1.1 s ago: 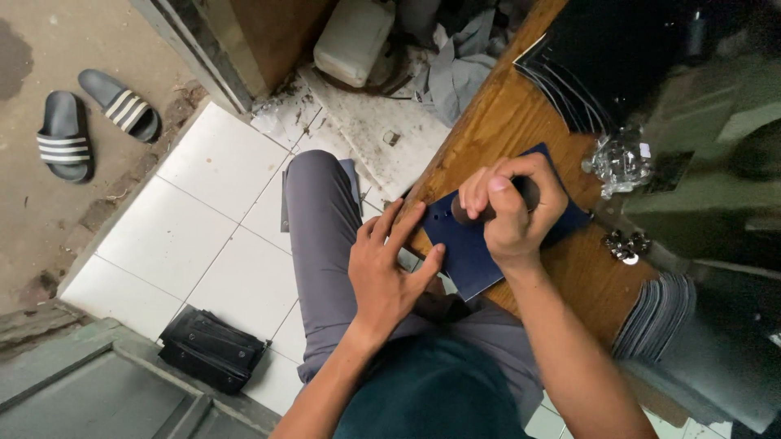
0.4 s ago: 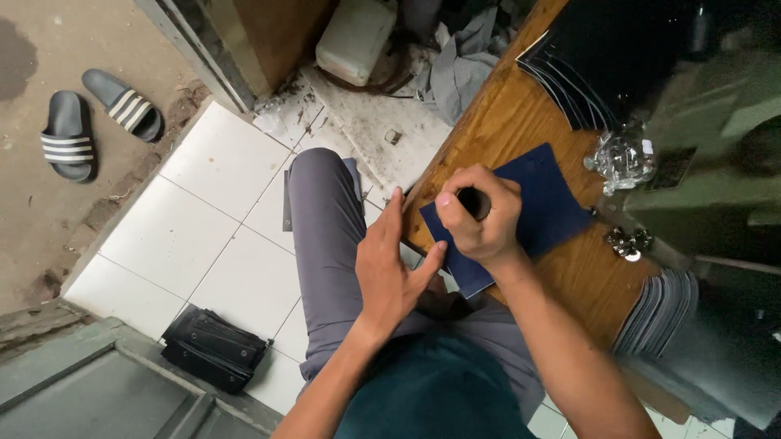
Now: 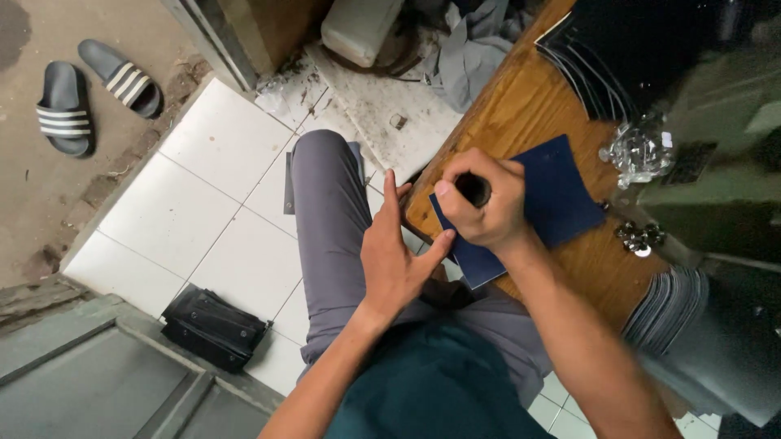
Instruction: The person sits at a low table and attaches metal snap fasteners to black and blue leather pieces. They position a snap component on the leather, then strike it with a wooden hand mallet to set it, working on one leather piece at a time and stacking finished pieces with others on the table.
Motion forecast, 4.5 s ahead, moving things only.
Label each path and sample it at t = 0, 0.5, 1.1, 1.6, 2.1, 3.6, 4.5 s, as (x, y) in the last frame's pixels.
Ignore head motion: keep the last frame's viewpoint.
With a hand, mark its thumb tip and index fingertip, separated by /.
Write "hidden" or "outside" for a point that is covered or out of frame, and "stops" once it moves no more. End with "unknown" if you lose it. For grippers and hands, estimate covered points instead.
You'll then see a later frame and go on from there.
navy blue leather piece: (522, 212) (516, 214) (486, 229) (491, 215) (482, 208) stops
brown cylindrical hand mallet: (470, 191) (448, 195) (565, 251) (580, 271) (579, 162) (583, 197) (589, 183)
left hand: (453, 233)/(383, 170) (447, 235)/(374, 169) (417, 232)/(408, 216) (529, 246)/(545, 191) (521, 246)/(534, 191) (526, 251)/(509, 212) (521, 254)/(520, 199)
right hand: (438, 177)/(445, 185) (415, 188)/(423, 193) (594, 227)/(590, 235) (620, 252)/(606, 259) (547, 152)/(552, 158) (601, 170)/(593, 181) (562, 168)/(561, 180)

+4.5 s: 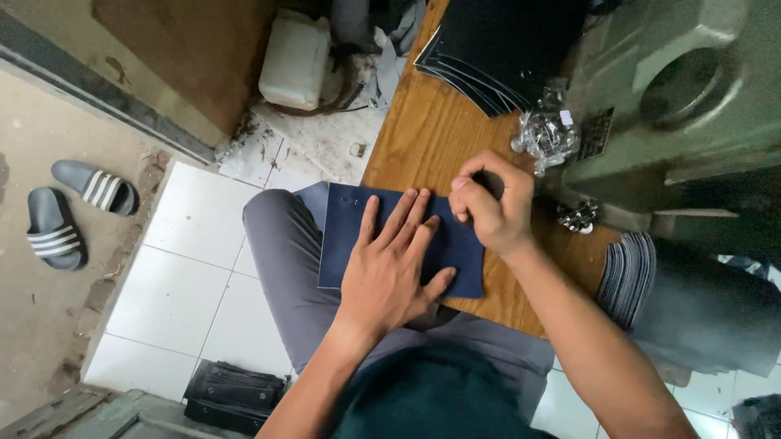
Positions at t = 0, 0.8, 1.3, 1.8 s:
navy blue leather piece: (403, 240) (408, 250) (414, 248) (433, 228)
brown cylindrical hand mallet: (484, 188) (559, 259) (567, 263) (567, 263)
left hand: (451, 271)/(434, 219) (454, 277)/(431, 205) (354, 240)/(342, 220) (339, 271)/(332, 216)
right hand: (457, 180)/(461, 191) (559, 238)/(555, 242) (474, 324)/(483, 302) (499, 289)/(495, 272)

